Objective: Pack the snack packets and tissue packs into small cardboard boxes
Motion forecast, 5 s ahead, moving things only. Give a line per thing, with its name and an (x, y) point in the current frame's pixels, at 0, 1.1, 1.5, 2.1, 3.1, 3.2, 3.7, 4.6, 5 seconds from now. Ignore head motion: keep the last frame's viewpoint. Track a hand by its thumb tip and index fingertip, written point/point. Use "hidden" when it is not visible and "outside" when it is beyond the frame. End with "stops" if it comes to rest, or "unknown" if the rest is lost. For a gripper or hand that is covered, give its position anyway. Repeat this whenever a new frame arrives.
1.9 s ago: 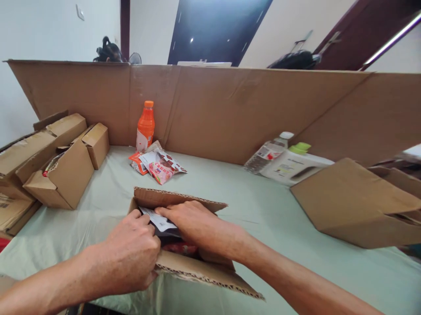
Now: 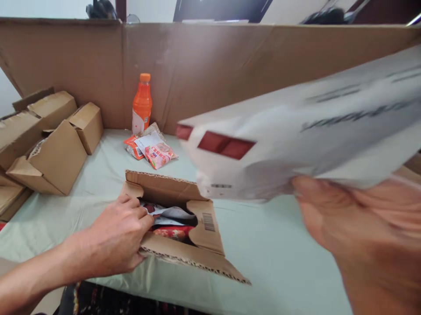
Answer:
small taped cardboard box with barcode: (176, 226) (172, 226) (173, 226) (172, 226) (171, 225) (168, 221) (167, 227) (101, 171) (104, 133)
white packet with brown squares pattern: (296, 140) (159, 207) (148, 204) (144, 204) hidden hidden hidden hidden hidden
left hand: (141, 245)/(145, 235) (139, 243)/(136, 228) (138, 243)/(137, 231) (132, 238)/(136, 230) (125, 204)/(130, 189) (125, 206)/(129, 188) (131, 240)/(143, 207) (101, 186)/(94, 175) (111, 141)/(102, 133)
right hand: (275, 180)/(275, 174) (174, 208)/(159, 204) (152, 203)/(152, 210) (139, 203)/(152, 216) (206, 224)/(199, 192) (196, 232)/(189, 204) (208, 241)/(197, 216) (135, 181)/(130, 181) (133, 191)/(129, 193)

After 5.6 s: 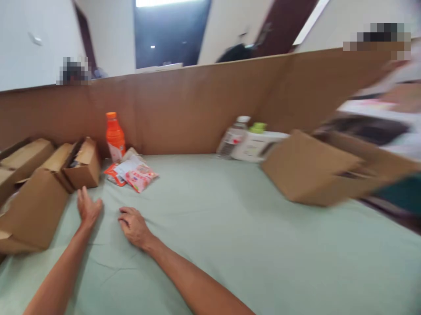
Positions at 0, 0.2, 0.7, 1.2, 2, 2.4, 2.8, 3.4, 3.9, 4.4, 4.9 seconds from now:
plain cardboard box with torn flap: (322, 168) (322, 168) (320, 168) (260, 193) (177, 263) (174, 272) (177, 256) (171, 256) (167, 256) stops
orange Three Squirrels snack pouch: (116, 173) (116, 173) (116, 173) (116, 173) (116, 173) (116, 173) (116, 173) (116, 173) (116, 173) (128, 171) (123, 183)
pink snack packet: (140, 178) (140, 178) (140, 178) (140, 178) (140, 178) (140, 178) (144, 180) (181, 192) stops
white packet with small brown label: (127, 167) (127, 167) (127, 167) (127, 167) (127, 167) (127, 167) (127, 167) (127, 167) (145, 169) (156, 180) (156, 180)
left hand: (99, 198)/(86, 187) (118, 207)/(113, 198) (161, 244)/(163, 224) (159, 239)/(150, 213) outside outside/(127, 313) (120, 308)/(128, 302) unknown
right hand: (121, 222)/(115, 222) (123, 209)/(120, 208) (300, 142)/(302, 142) (263, 208)/(259, 210) (260, 301)/(224, 294) (178, 200)/(173, 194) (156, 180)/(152, 180) (152, 182)/(151, 180) (151, 181)/(148, 180) (163, 199)/(160, 200) (162, 198)/(159, 198)

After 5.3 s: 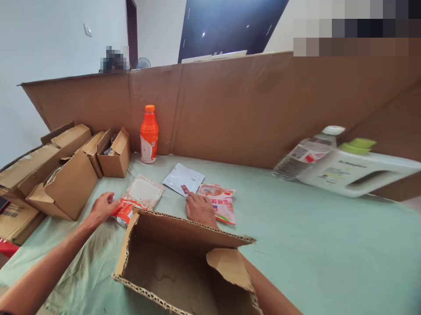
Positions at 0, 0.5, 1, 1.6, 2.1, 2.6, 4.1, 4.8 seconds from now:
plain cardboard box with torn flap: (184, 262) (184, 262) (184, 262) (184, 262) (184, 262) (184, 262) (184, 262) (202, 263)
orange Three Squirrels snack pouch: (138, 199) (126, 199) (62, 244) hidden hidden hidden hidden (184, 286)
left hand: (119, 195)/(116, 194) (118, 187)/(118, 187) (45, 237)/(48, 232) unknown
right hand: (190, 202)/(185, 200) (191, 203)/(186, 198) (220, 203)/(209, 199) unknown

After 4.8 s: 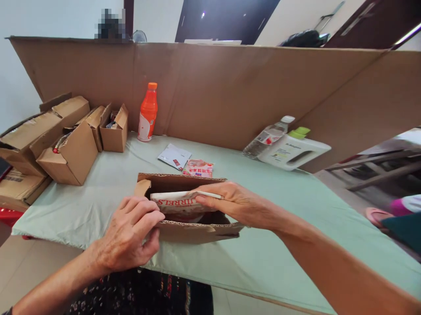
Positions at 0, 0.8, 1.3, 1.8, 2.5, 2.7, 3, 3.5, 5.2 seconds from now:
plain cardboard box with torn flap: (187, 210) (189, 206) (186, 217) (184, 216) (191, 226) (191, 223) (184, 218) (183, 220) (178, 221)
orange Three Squirrels snack pouch: (184, 205) (163, 210) hidden hidden (194, 227) hidden hidden hidden hidden
pink snack packet: (199, 169) (199, 169) (199, 169) (199, 169) (306, 169) (219, 201) (186, 206) (179, 211) (181, 205)
left hand: (153, 225)/(166, 220) (152, 221)/(169, 216) (161, 224)/(173, 218) (160, 226)/(160, 229) (167, 237)/(162, 242) (168, 231)/(162, 236) (166, 231)/(161, 235) (166, 239)/(164, 236) (161, 236)/(156, 225)
right hand: (191, 196)/(187, 206) (164, 214)/(169, 222) (175, 217)/(163, 221) (219, 168)/(214, 170) (285, 185)/(290, 184) (260, 210)/(246, 219) (209, 205)/(214, 223) (198, 213)/(184, 226) (189, 157)/(195, 155)

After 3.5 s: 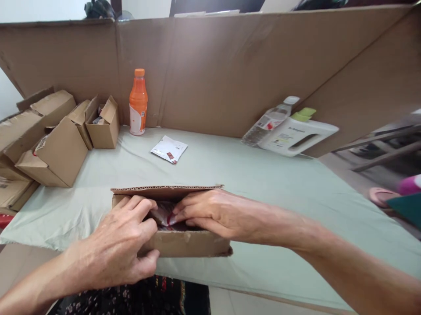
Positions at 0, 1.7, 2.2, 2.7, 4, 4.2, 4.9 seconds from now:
plain cardboard box with torn flap: (172, 223) (169, 219) (167, 216) (166, 215) (167, 216) (170, 217) (165, 211)
pink snack packet: (166, 215) (170, 207) (170, 207) (170, 207) (170, 207) (170, 207) hidden
white packet with small brown label: (169, 150) (169, 150) (166, 148) (167, 146) (204, 176) (227, 195) (154, 198)
left hand: (151, 248)/(148, 245) (149, 241)/(143, 230) (156, 242)/(141, 228) (150, 231)/(139, 229) (153, 237)/(142, 232) (153, 240)/(144, 232) (158, 232)/(144, 228)
right hand: (185, 217)/(171, 232) (183, 151)/(189, 147) (179, 144)/(182, 145) (172, 139)/(172, 142) unknown

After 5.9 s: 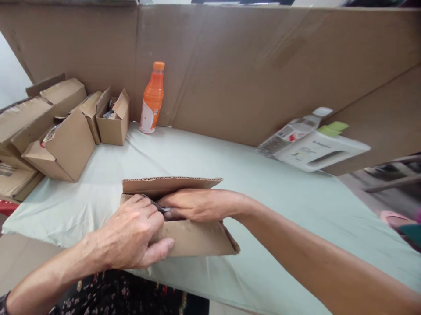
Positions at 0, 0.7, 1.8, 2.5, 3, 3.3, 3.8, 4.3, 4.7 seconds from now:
plain cardboard box with torn flap: (178, 219) (179, 225) (169, 221) (168, 220) (164, 223) (164, 222) (173, 224) stops
white packet with small brown label: (163, 211) (170, 212) (154, 207) (163, 206) hidden hidden hidden hidden hidden
left hand: (172, 240)/(154, 238) (165, 233)/(162, 225) (140, 234)/(151, 208) (136, 228)/(124, 192) (135, 230)/(138, 208) (134, 230)/(139, 213) (133, 227)/(145, 218) (133, 230)/(145, 219) (136, 254)/(146, 219)
right hand: (162, 216)/(156, 220) (182, 223)/(164, 210) (169, 239)/(153, 206) (176, 221)/(168, 192) (175, 227)/(166, 214) (183, 227)/(168, 210) (209, 230)/(193, 211) (222, 234)/(210, 218) (212, 247)/(201, 221)

